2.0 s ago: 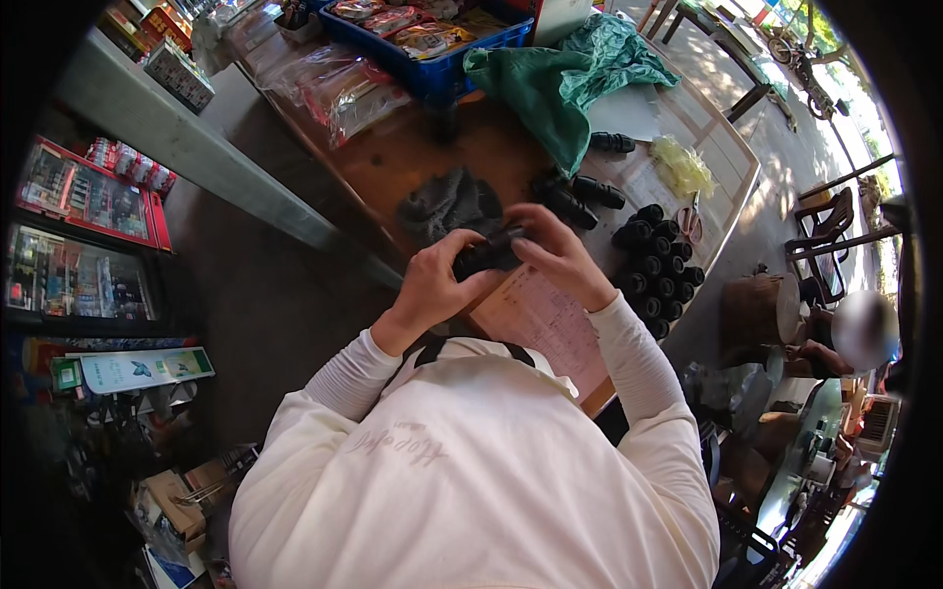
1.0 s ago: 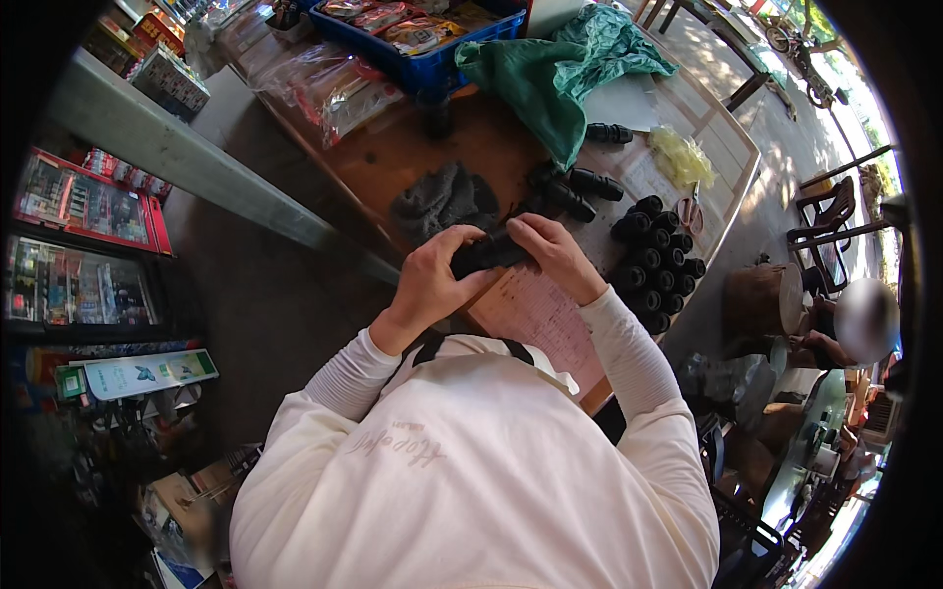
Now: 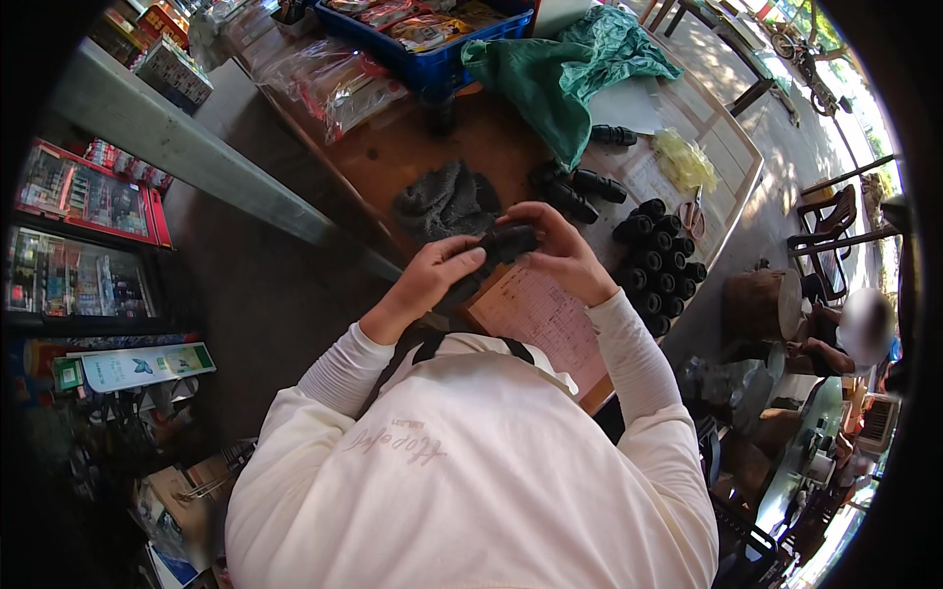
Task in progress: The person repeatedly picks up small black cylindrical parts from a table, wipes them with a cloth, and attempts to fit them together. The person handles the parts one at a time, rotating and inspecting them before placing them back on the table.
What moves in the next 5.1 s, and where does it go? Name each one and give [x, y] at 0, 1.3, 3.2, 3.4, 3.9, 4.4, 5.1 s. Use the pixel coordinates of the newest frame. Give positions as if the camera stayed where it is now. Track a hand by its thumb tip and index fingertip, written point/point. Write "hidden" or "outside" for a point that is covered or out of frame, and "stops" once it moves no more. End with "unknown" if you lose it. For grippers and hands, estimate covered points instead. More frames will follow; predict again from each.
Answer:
black pipe coupling body: [480, 259] [500, 319] [496, 279] [502, 280] stops
black coupling end cap: [511, 240] [518, 266] [525, 275] [531, 277] [535, 284] stops
black coupling end cap: [460, 289] [471, 312] [467, 282] [474, 284] stops
left hand: [482, 265]/[485, 251] [502, 332]/[516, 275] [495, 296]/[500, 274] [502, 297]/[509, 273] [508, 303]/[514, 272] stops
right hand: [518, 253]/[507, 216] [537, 285]/[526, 241] [540, 278]/[526, 263] [548, 281]/[540, 265] [556, 275]/[550, 259] [549, 270]/[549, 263] [551, 284]/[548, 277]

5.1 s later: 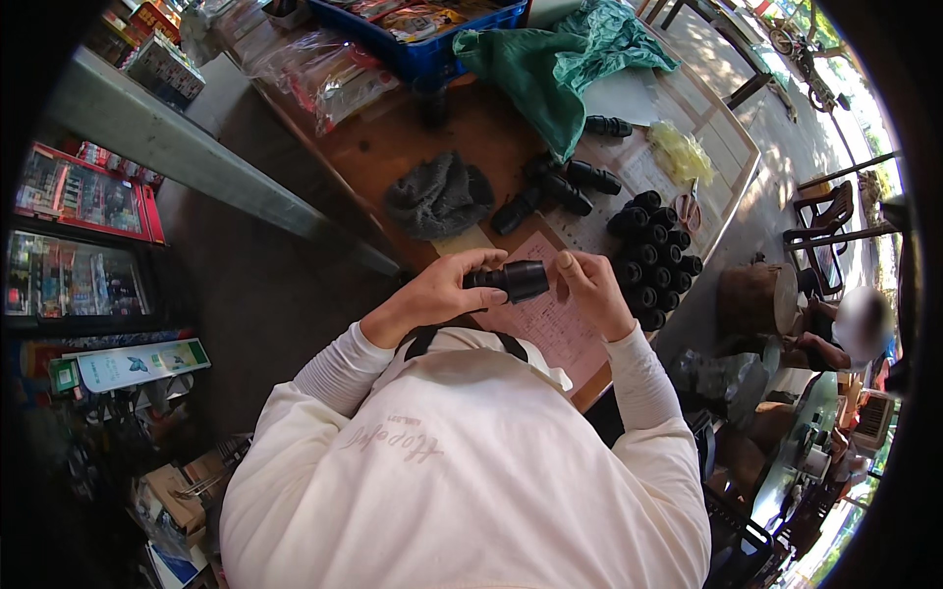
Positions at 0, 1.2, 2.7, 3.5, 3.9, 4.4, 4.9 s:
black pipe coupling body: [497, 280] [480, 244] [395, 252] [441, 251] [443, 258] [435, 256] [433, 266]
black coupling end cap: [526, 280] [461, 219] [378, 265] [418, 261] [419, 267] [411, 268] [411, 291]
black coupling end cap: [471, 280] [499, 270] [416, 237] [463, 240] [465, 251] [460, 247] [457, 250]
left hand: [502, 298]/[504, 259] [478, 255]/[484, 216] [401, 268]/[394, 247] [446, 274]/[436, 243] [445, 277]/[436, 243] [438, 269]/[435, 248] [435, 274]/[436, 247]
right hand: [544, 278]/[541, 271] [520, 272]/[507, 241] [434, 240]/[423, 207] [473, 238]/[463, 215] [465, 241]/[458, 232] [469, 237]/[454, 218] [467, 236]/[452, 221]

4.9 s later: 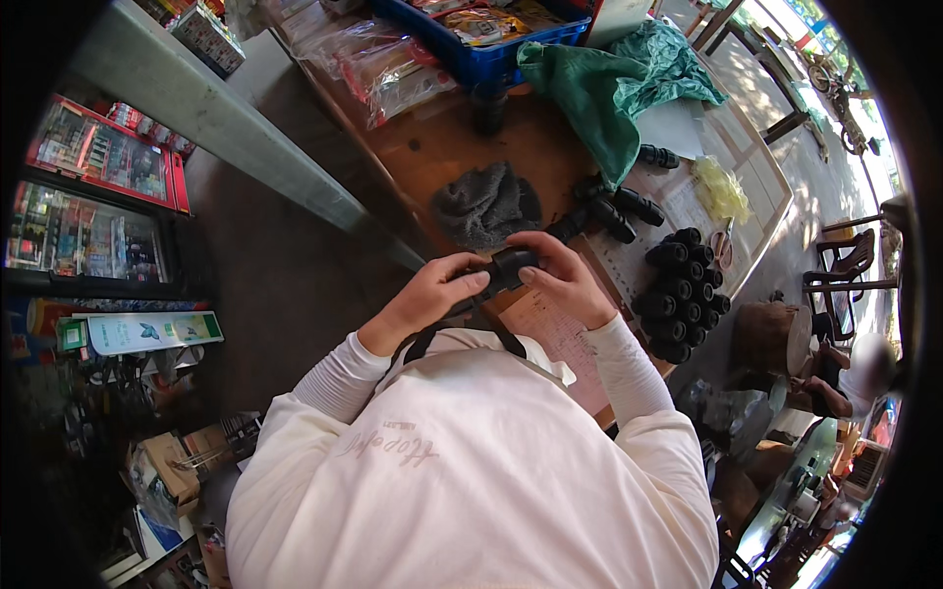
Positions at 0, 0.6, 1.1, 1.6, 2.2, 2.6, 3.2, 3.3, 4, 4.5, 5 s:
black pipe coupling body: [486, 280] [485, 292] [480, 304] [452, 300] [473, 303] [484, 295] [496, 287] [498, 290] [504, 301] stops
black coupling end cap: [460, 302] [451, 311] [451, 320] [424, 315] hidden hidden hidden hidden hidden hidden hidden
black coupling end cap: [513, 268] [518, 272] [523, 275] [520, 281] [512, 290] [515, 289] [527, 281] [527, 287] [531, 300] stops
left hand: [487, 288]/[489, 260] [472, 272]/[493, 283] [467, 282]/[498, 286] [441, 277]/[481, 284] [472, 308]/[484, 288] [485, 308]/[493, 287] [498, 304]/[506, 275] [500, 306]/[508, 277] [501, 316]/[511, 290] [503, 319]/[513, 294] [504, 321]/[515, 297]
right hand: [526, 256]/[509, 237] [529, 273]/[515, 245] [549, 278]/[525, 246] [546, 281]/[512, 256] [531, 289]/[512, 261] [528, 304]/[515, 270] [547, 297]/[535, 255] [554, 297]/[543, 252] [550, 293]/[549, 282] [543, 290]/[541, 287] [547, 303]/[548, 293]

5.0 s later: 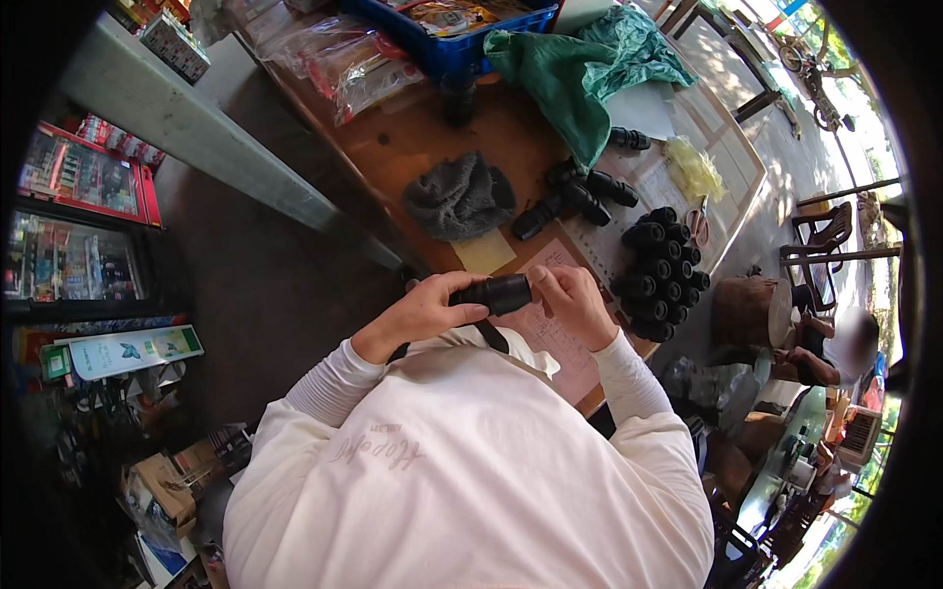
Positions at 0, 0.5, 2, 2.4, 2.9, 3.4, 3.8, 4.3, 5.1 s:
black pipe coupling body: [483, 296] [484, 301] [633, 253] stops
black coupling end cap: [510, 293] [505, 298] hidden [629, 249] [634, 247] stops
black pipe coupling body: [535, 219] [535, 219] [525, 242] [486, 243] [501, 250] [471, 259] [458, 254] [465, 256] [481, 257]
black coupling end cap: [550, 208] [550, 208] [547, 225] [504, 220] [527, 239] [496, 255] [493, 249] [500, 253] [505, 252]
left hand: [485, 312]/[494, 286] [482, 319]/[492, 290] [526, 252]/[530, 226] [487, 249]/[493, 230] [509, 267]/[515, 241] [472, 274]/[465, 242] [466, 273]/[457, 241] [472, 277]/[466, 243] [480, 275]/[477, 235]
right hand: [527, 291]/[527, 280] [515, 299]/[517, 285] [625, 260]/[645, 242] [624, 252]/[642, 241] [582, 237]/[600, 222] [504, 249]/[506, 217] [500, 242]/[499, 214] [503, 241]/[502, 213] [507, 241]/[501, 220]

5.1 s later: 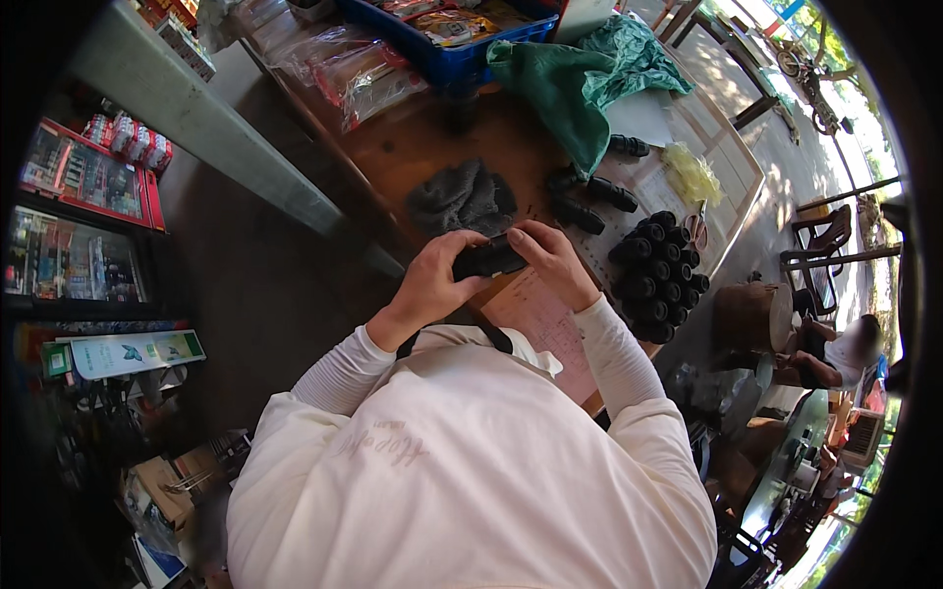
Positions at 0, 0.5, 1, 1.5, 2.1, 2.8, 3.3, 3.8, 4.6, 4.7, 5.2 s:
black pipe coupling body: [483, 259] [476, 262] [474, 272] [481, 305] [490, 303] [484, 306] [476, 294] [475, 280] [479, 279] [479, 277] [499, 308]
black coupling end cap: [507, 252] [503, 253] [506, 254] [508, 255] [498, 259] [486, 261] [476, 245] [470, 233] [476, 233] [470, 228] [507, 253]
small white ring: hidden hidden hidden hidden [496, 262] [495, 254] [535, 260] [489, 272] [495, 274] [490, 272] [514, 309]
left hand: [483, 276]/[479, 237] [472, 270]/[474, 248] [482, 292]/[490, 255] [478, 324]/[500, 272] [492, 324]/[507, 284] [487, 321]/[503, 287] [476, 320]/[490, 276] [477, 309]/[488, 261] [484, 306]/[493, 262] [485, 307]/[494, 262] [494, 339]/[518, 292]
right hand: [509, 242]/[502, 223] [508, 255]/[498, 232] [524, 229]/[500, 237] [534, 234]/[505, 234] [516, 255]/[501, 224] [509, 268]/[507, 258] [537, 262]/[533, 245] [502, 288]/[502, 274] [510, 295]/[499, 277] [517, 295]/[506, 269] [510, 286]/[503, 224]

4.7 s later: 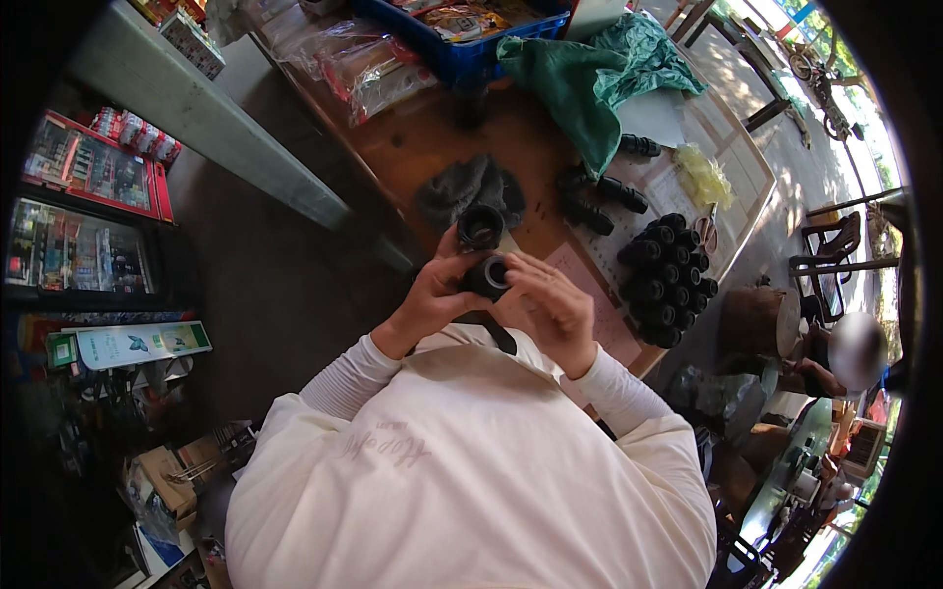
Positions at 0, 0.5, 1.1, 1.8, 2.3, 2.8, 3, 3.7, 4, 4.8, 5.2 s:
black pipe coupling body: [486, 277] [505, 309] [490, 288] [500, 283] [507, 277] [502, 281] [503, 282] [502, 284] [501, 285] [495, 271] [499, 253]
black coupling end cap: [479, 227] [515, 254] [538, 276] [535, 278] [539, 271] [532, 277] [532, 277] [530, 280] [528, 280] [509, 240] [465, 247]
small white ring: [498, 272] [520, 311] [512, 285] hidden hidden hidden hidden hidden hidden hidden hidden
left hand: [492, 307]/[502, 262] [500, 341]/[525, 294] [487, 312]/[506, 264] [494, 306]/[508, 264] [502, 302]/[516, 262] [494, 305]/[512, 265] [492, 306]/[512, 265] [498, 307]/[516, 267] [496, 307]/[517, 266] [492, 276]/[511, 255] [483, 270]/[463, 201]
right hand: [524, 297]/[514, 269] [517, 287]/[512, 224] [545, 294]/[535, 250] [534, 294]/[530, 237] [554, 280]/[560, 261] [549, 281]/[552, 253] [540, 273]/[545, 257] [551, 280]/[556, 259] [538, 282]/[546, 262] [551, 269]/[549, 232] [540, 259]/[529, 240]

